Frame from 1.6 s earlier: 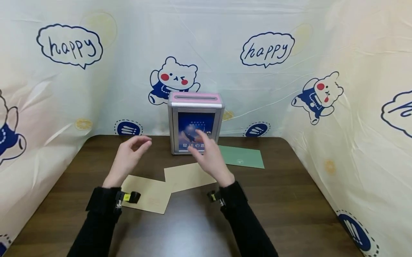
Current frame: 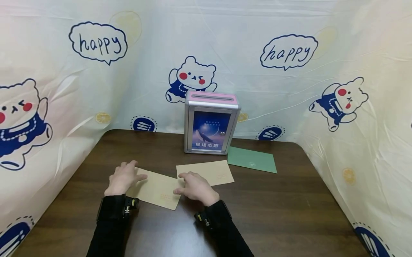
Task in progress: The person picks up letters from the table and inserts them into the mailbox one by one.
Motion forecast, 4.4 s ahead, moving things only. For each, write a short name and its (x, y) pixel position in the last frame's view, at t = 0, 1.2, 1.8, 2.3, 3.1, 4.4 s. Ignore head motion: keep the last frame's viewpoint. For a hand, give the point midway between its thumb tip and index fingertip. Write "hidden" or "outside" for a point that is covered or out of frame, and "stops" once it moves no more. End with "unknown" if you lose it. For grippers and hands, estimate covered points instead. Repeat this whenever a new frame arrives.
tan paper envelope: (155, 188) (160, 181) (171, 177) (177, 163) (184, 153) (193, 157)
left hand: (138, 172) (142, 165) (157, 159) (155, 143) (173, 153) (176, 157)
right hand: (174, 184) (175, 182) (180, 176) (186, 173) (192, 163) (198, 161)

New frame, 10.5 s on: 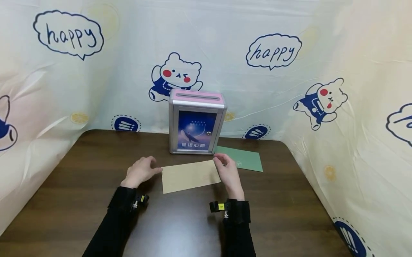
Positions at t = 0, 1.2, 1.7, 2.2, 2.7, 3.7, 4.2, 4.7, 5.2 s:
tan paper envelope: (191, 176) (186, 176) (183, 179) (190, 159) (189, 151) (183, 159) (188, 159) (195, 159) (199, 130)
left hand: (156, 165) (166, 177) (164, 180) (169, 168) (172, 162) (168, 159) (173, 159) (178, 162) (180, 132)
right hand: (213, 157) (213, 158) (213, 159) (210, 157) (198, 159) (193, 162) (197, 160) (204, 160) (212, 130)

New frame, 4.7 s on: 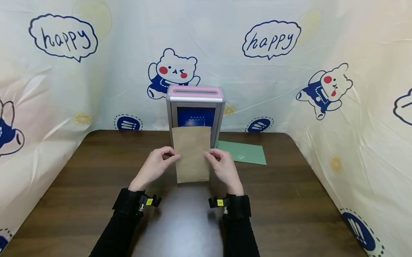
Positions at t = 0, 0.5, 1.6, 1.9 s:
tan paper envelope: (192, 155) (195, 126) (194, 49) (193, 64)
left hand: (177, 159) (176, 129) (175, 53) (173, 67)
right hand: (203, 156) (208, 126) (208, 49) (205, 63)

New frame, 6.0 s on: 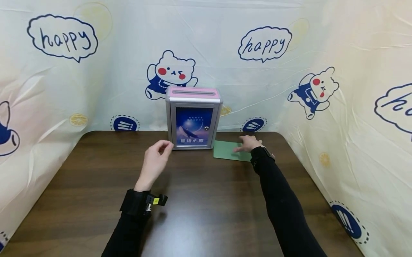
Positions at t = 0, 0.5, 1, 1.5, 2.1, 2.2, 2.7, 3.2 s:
green envelope: (237, 151) (238, 152) (235, 158) (223, 155) (155, 137) (180, 145) (175, 143) (176, 143)
left hand: (170, 145) (187, 159) (192, 165) (195, 165) (196, 157) (194, 157) (176, 152) (176, 150)
right hand: (235, 144) (235, 149) (237, 152) (240, 153) (218, 147) (213, 147) (199, 149) (199, 153)

